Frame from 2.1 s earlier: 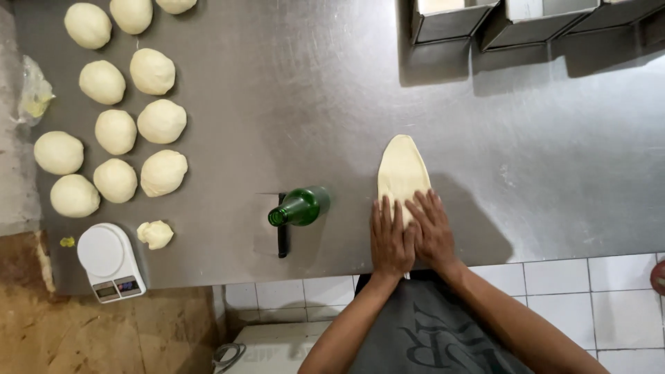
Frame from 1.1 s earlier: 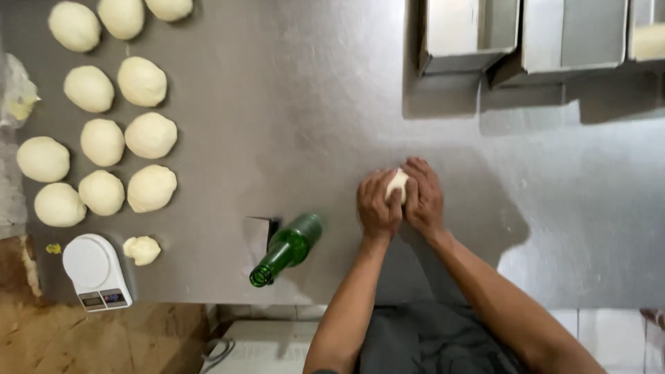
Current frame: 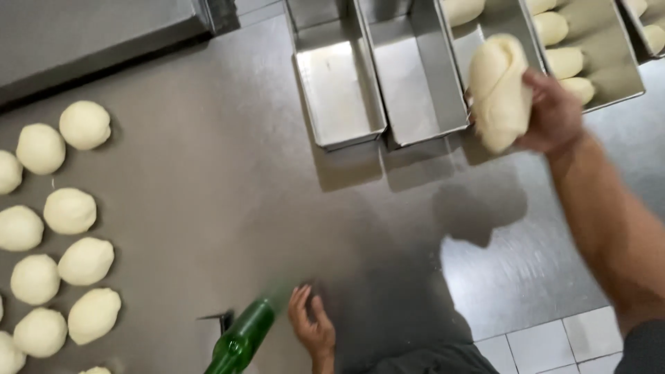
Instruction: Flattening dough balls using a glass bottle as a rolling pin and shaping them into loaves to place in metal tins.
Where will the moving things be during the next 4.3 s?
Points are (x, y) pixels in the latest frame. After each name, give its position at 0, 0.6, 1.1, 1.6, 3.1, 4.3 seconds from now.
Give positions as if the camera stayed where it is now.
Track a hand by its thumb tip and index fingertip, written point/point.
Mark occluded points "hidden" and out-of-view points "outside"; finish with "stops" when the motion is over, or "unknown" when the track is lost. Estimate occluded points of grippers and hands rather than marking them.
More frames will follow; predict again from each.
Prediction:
pale dough piece: (500, 91) (473, 77) hidden hidden hidden hidden
pale dough piece: (93, 316) (93, 316) (93, 316) (93, 316) (291, 357) (292, 306)
green glass bottle: (241, 339) (237, 338) (216, 353) outside outside (282, 287)
left hand: (315, 299)/(307, 290) (262, 324)/(243, 324) (254, 314)/(222, 319) outside outside/(217, 364) (294, 296)/(286, 274)
right hand: (517, 75)/(475, 74) (464, 85)/(452, 54) (359, 70)/(349, 56) (154, 306)/(151, 287) outside/(300, 349) (308, 285)/(301, 269)

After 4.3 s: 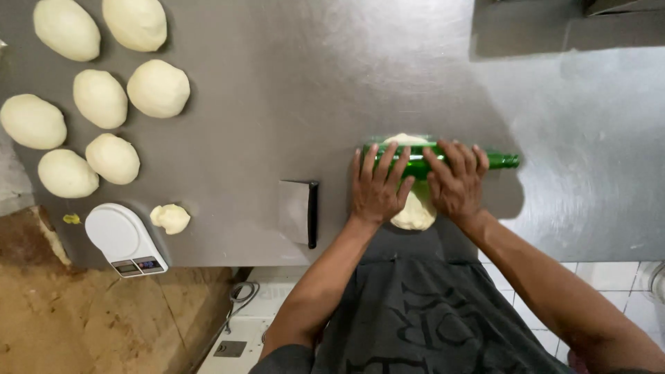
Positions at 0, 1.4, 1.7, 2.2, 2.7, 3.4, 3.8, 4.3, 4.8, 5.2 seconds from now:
pale dough piece: (412, 187) (411, 218) (415, 188) (408, 187) (412, 174) (405, 177) stops
green glass bottle: (431, 160) (426, 267) (446, 194) (446, 146) (445, 193) (421, 229) (402, 101) (416, 226) (412, 284) (216, 197)
left hand: (414, 176)/(407, 150) (415, 286)/(402, 263) (431, 189)/(421, 169) (430, 170)/(425, 139) (435, 167)/(412, 132) (404, 256)/(390, 238) (370, 94)/(359, 99) (403, 231)/(383, 195) (390, 302)/(395, 275) (249, 207)/(203, 202)
right hand: (431, 168)/(428, 148) (423, 290)/(422, 249) (444, 202)/(447, 183) (446, 156)/(444, 140) (442, 195)/(447, 174) (424, 253)/(422, 221) (390, 98)/(397, 91) (409, 242)/(415, 214) (415, 318)/(406, 287) (405, 279)/(409, 257)

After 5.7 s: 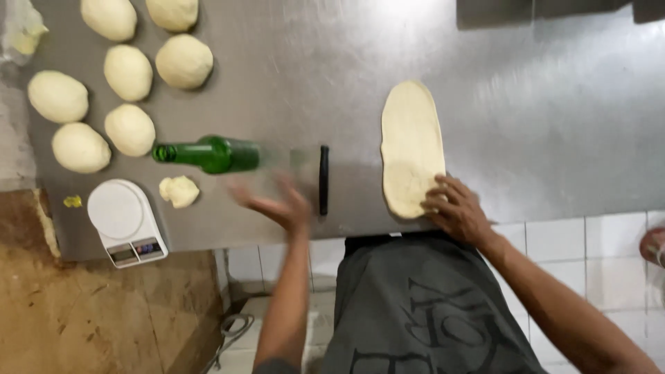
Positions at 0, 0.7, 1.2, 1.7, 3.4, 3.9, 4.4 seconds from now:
pale dough piece: (412, 149) (408, 132) (408, 124) (406, 111) outside hidden hidden
left hand: (291, 168)/(246, 180) (420, 144)/(405, 122) (421, 124)/(410, 104) (411, 83)/(402, 72) (430, 66)/(395, 64) (415, 65)/(387, 57) (250, 124)/(200, 177)
right hand: (428, 212)/(425, 200) (428, 145)/(432, 124) (427, 124)/(426, 107) (435, 75)/(425, 68) outside outside outside

